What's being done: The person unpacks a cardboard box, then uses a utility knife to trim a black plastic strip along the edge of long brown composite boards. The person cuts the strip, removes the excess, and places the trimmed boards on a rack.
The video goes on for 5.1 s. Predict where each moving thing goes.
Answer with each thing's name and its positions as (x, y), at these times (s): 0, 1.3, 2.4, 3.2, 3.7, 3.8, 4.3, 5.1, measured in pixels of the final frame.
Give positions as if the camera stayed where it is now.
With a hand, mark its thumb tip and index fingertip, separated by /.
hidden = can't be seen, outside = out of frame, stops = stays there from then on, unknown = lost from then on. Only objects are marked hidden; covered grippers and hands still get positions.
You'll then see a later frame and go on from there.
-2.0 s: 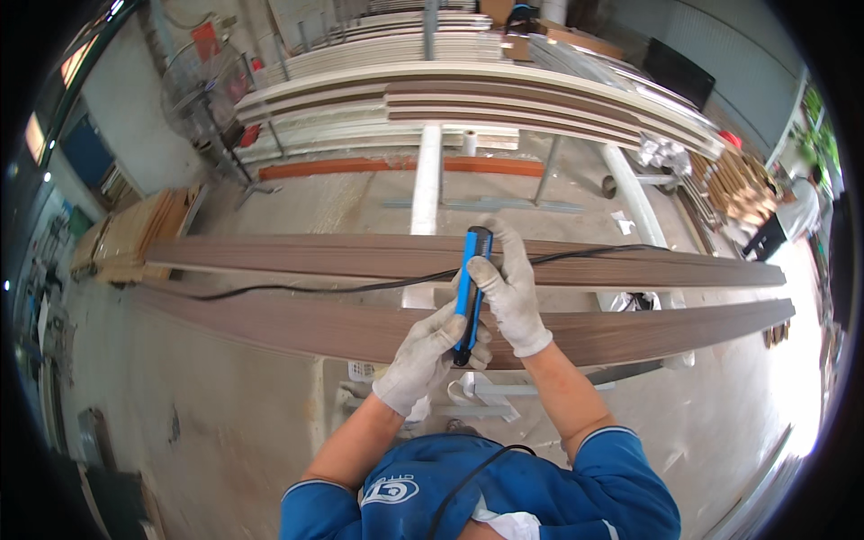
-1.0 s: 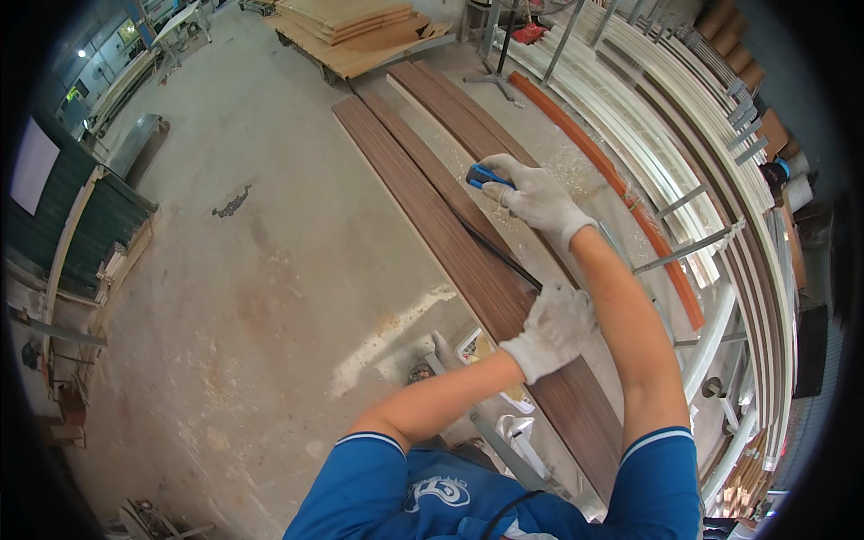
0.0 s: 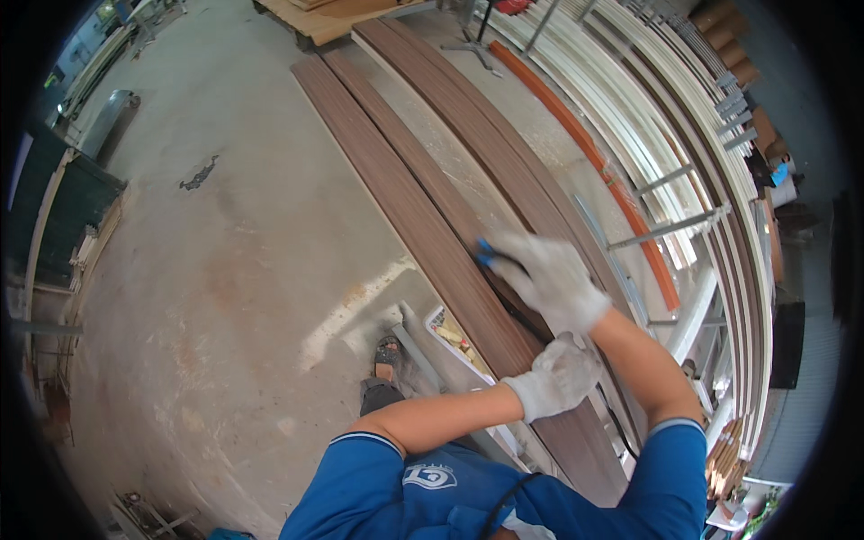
blue and black utility knife: (499, 259) (586, 405) (597, 429) (607, 447) (624, 483) (620, 479) (624, 481) (637, 517)
long black plastic strip: (527, 321) (588, 416) (607, 466) (604, 468) (622, 499) (624, 504) (620, 492) (627, 504)
left hand: (575, 384)/(576, 372) (615, 468)/(623, 458) (642, 512)/(651, 504) (631, 508)/(634, 499) (641, 515)/(648, 512) (644, 525)/(655, 527) (647, 524)/(656, 512) (643, 523)/(644, 517)
right hand: (492, 263)/(487, 236) (579, 410)/(579, 388) (597, 439)/(596, 421) (605, 455)/(605, 441) (621, 489)/(622, 477) (620, 484)/(621, 472) (622, 487)/(623, 474) (635, 521)/(638, 513)

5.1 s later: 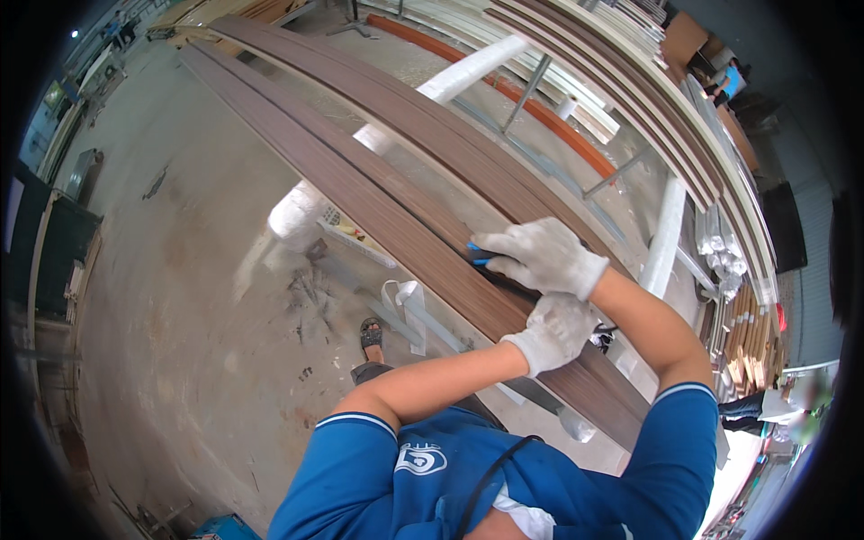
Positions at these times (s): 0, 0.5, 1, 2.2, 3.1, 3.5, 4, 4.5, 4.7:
blue and black utility knife: (489, 255) (465, 230) (475, 248) (645, 332) (640, 394) (562, 313) (625, 388) (588, 351) (603, 366)
long black plastic strip: (516, 288) (526, 311) (530, 313) (576, 358) (578, 353) (590, 364) (616, 390) (610, 391) (616, 398)
left hand: (577, 329)/(577, 320) (632, 391)/(637, 370) (621, 389)/(630, 370) (661, 422)/(664, 415) (664, 423)/(678, 415) (668, 426)/(678, 406) (666, 427)/(672, 424) stops
right hand: (492, 269)/(482, 243) (466, 240)/(462, 222) (481, 259)/(476, 239) (642, 343)/(639, 320) (637, 399)/(638, 383) (567, 324)/(555, 304) (627, 394)/(626, 379) (592, 358)/(584, 341) (608, 373)/(600, 359)

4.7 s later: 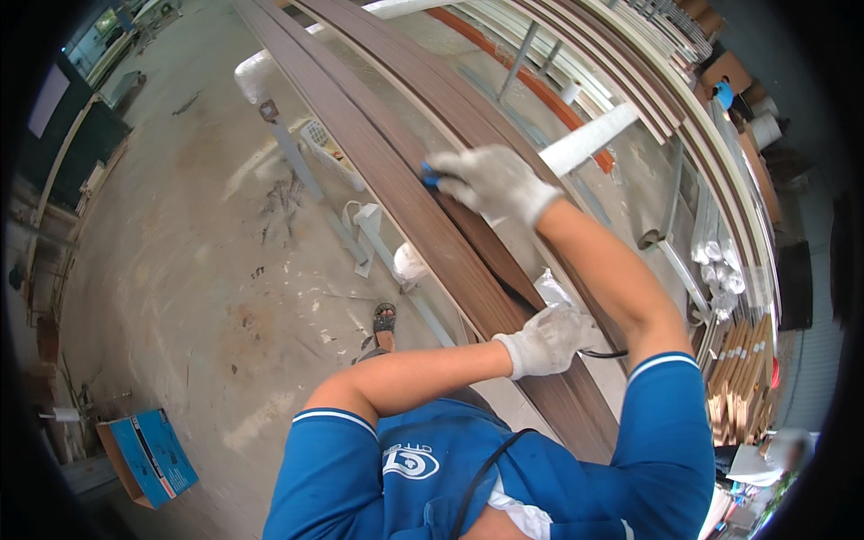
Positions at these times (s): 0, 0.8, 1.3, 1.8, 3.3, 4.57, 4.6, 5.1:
blue and black utility knife: (437, 177) (715, 451) (698, 441) (512, 232) (550, 336) (676, 468) (683, 464) (688, 507)
long black plastic strip: (489, 270) (606, 371) (544, 340) (528, 321) (572, 390) (619, 464) stops
left hand: (572, 347)/(585, 345) (576, 353)/(591, 343) (600, 410)/(598, 406) (602, 412)/(603, 404) (636, 458)/(641, 452) (636, 471)/(639, 470) (637, 469)/(640, 469) (633, 486)/(639, 478)
right hand: (444, 186)/(435, 169) (698, 456)/(707, 452) (682, 442)/(696, 438) (512, 241)/(509, 218) (557, 345)/(556, 327) (670, 481)/(674, 464) (675, 482)/(681, 465) (682, 507)/(688, 508)

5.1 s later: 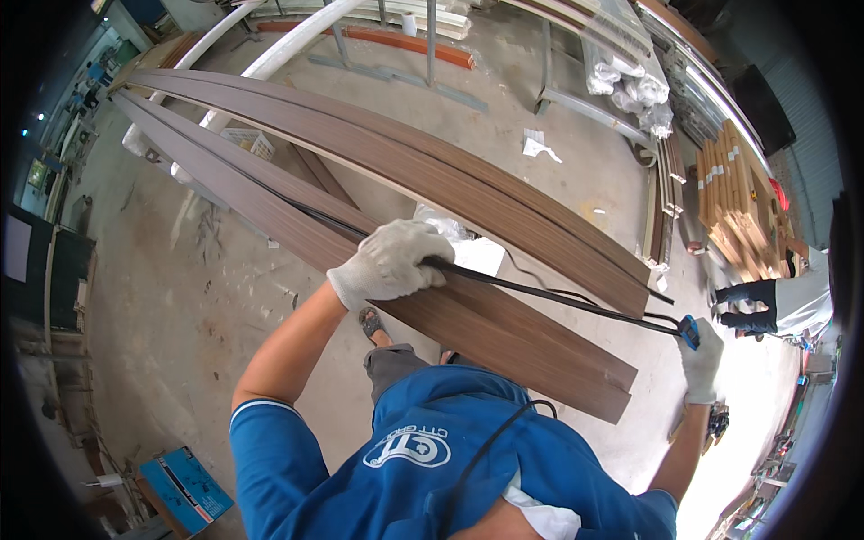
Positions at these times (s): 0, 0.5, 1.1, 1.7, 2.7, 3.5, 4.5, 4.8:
blue and black utility knife: (690, 332) (680, 304) (297, 171) (408, 246) (464, 269) (521, 299) (635, 352) (636, 367)
long black plastic strip: (351, 229) (366, 246) (354, 233) (354, 238) (380, 260) (437, 299) (519, 342) (525, 351)
long brown composite board: (277, 209) (277, 209) (277, 209) (277, 209) (277, 209) (328, 254) (388, 292) (393, 298)
left hand: (439, 275)/(442, 260) (481, 296)/(481, 285) (487, 294)/(485, 290) (486, 295)/(485, 290) (463, 328)/(412, 312) (419, 322)/(398, 306) (604, 377)/(610, 368) (614, 387)/(622, 373)
right hand: (680, 336)/(690, 334) (673, 316)/(672, 303) (302, 180)/(298, 165) (408, 251)/(386, 231) (479, 283)/(461, 256) (516, 328)/(509, 303) (625, 374)/(612, 366) (629, 393)/(620, 384)

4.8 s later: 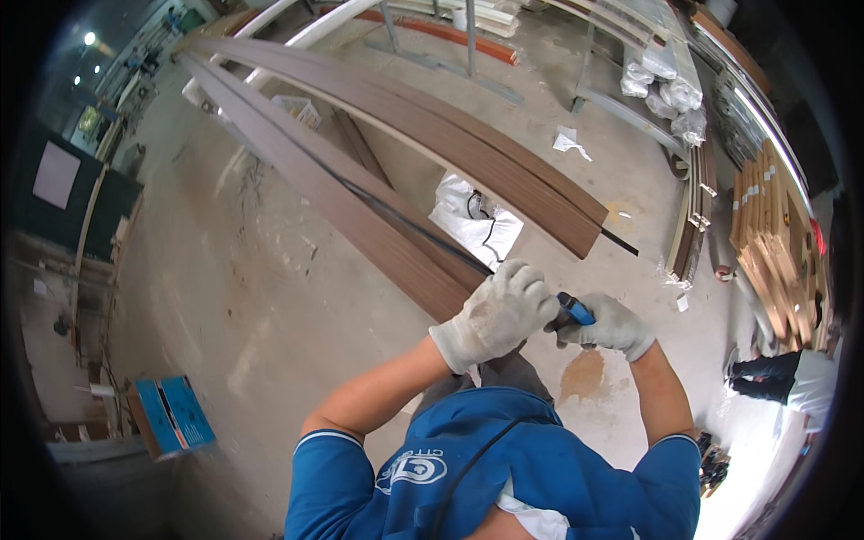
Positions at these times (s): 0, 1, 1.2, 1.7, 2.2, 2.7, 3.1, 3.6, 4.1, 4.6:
blue and black utility knife: (576, 310) (562, 331) (556, 343) (563, 341) (559, 349) (563, 364) (557, 374) (567, 307) (331, 147) (413, 221)
long black plastic strip: (412, 224) (447, 254) (436, 259) (451, 270) (454, 275) (457, 277) (457, 278) (421, 248) (368, 212) (441, 260)
long brown composite board: (337, 189) (374, 221) (372, 219) (385, 232) (391, 237) (389, 237) (389, 237) (358, 210) (322, 185) (376, 214)
left hand: (538, 320)/(548, 304) (451, 345)/(450, 332) (459, 346)/(493, 335) (458, 343)/(491, 330) (459, 343)/(493, 333) (458, 343)/(491, 332) (457, 343)/(490, 329) (445, 346)/(508, 327) (459, 339)/(506, 336) (462, 333)/(506, 331)
right hand: (564, 340)/(557, 330) (546, 351)/(557, 332) (541, 365)/(543, 342) (546, 364)/(549, 362) (544, 364)/(556, 351) (567, 356)/(569, 352) (557, 372)/(559, 364) (560, 331)/(554, 305) (328, 149)/(334, 139) (422, 226)/(416, 211)

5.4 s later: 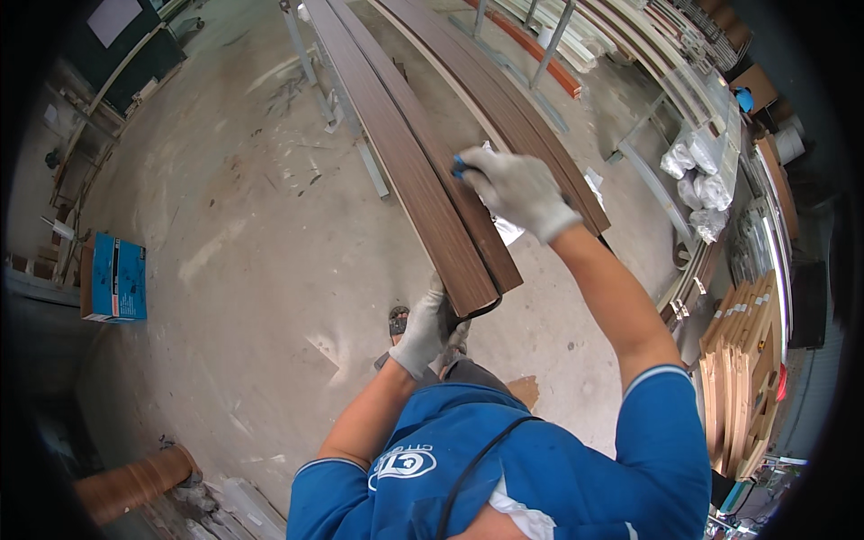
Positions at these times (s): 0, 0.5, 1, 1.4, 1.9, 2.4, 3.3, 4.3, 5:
blue and black utility knife: (464, 166) (516, 303) (524, 306) (518, 306) (483, 302) (604, 342) (548, 400) (533, 345) (631, 351)
long black plastic strip: (443, 189) (445, 198) (463, 208) (455, 173) (446, 144) (514, 204) hidden (469, 221) (492, 222)
long brown composite board: (402, 135) (406, 151) (415, 133) (411, 122) (418, 113) (470, 149) (452, 180) stops
left hand: (427, 267)/(474, 290) (426, 272)/(472, 290) (451, 316)/(491, 273) (449, 319)/(510, 286) (456, 308)/(509, 294) (551, 375)/(576, 327) (525, 385)/(538, 372) (500, 363)/(491, 372) (572, 405)/(564, 402)
right hand: (471, 177)/(468, 164) (515, 312)/(515, 280) (493, 309)/(506, 302) (500, 310)/(509, 295) (475, 314)/(501, 294) (628, 327)/(625, 311) (548, 430)/(536, 416) (537, 358)/(552, 352) (627, 362)/(617, 374)

